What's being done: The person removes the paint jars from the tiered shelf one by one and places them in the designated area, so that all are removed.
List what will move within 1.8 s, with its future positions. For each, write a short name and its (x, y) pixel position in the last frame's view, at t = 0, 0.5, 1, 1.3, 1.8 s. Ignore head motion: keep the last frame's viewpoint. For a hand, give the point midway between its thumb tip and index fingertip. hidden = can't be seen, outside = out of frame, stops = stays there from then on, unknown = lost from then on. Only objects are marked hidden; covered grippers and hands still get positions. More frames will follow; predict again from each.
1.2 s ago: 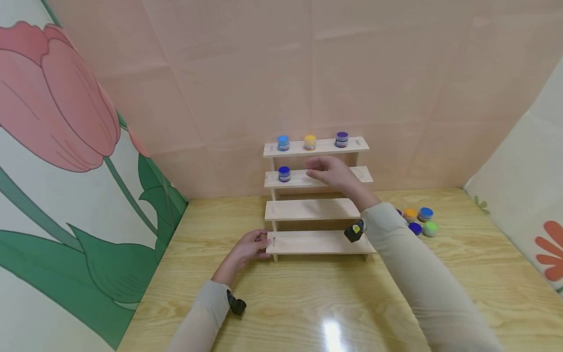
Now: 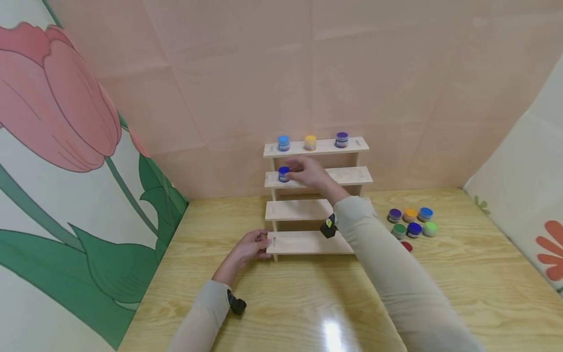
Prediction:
dark blue paint jar: (284, 174) (284, 174) (284, 175) (291, 175) (312, 176)
right hand: (296, 169) (295, 172) (293, 174) (298, 174) (321, 177)

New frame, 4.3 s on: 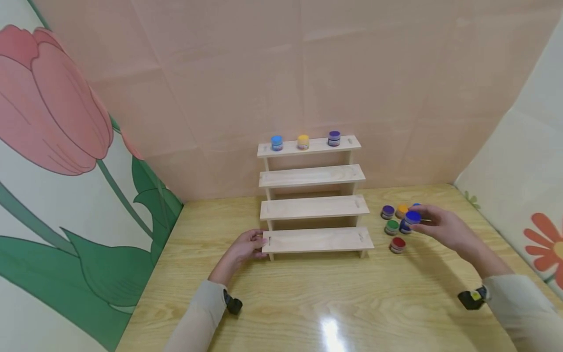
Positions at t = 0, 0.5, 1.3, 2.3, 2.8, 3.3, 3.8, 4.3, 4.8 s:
dark blue paint jar: (413, 220) (417, 231) (418, 241) stops
right hand: (421, 217) (425, 229) (425, 241) (427, 232) (419, 202) (399, 175) (385, 155) (370, 141) (357, 134)

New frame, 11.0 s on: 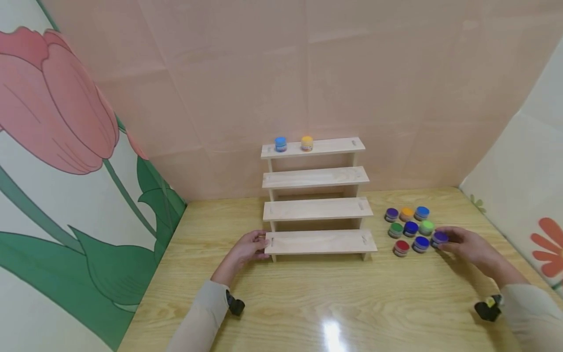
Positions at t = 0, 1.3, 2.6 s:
right hand: (447, 237) (418, 177) (356, 144)

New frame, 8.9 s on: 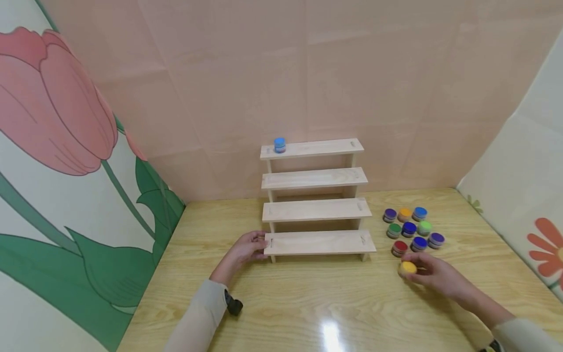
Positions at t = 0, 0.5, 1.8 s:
right hand: (414, 269) (412, 253) (337, 159)

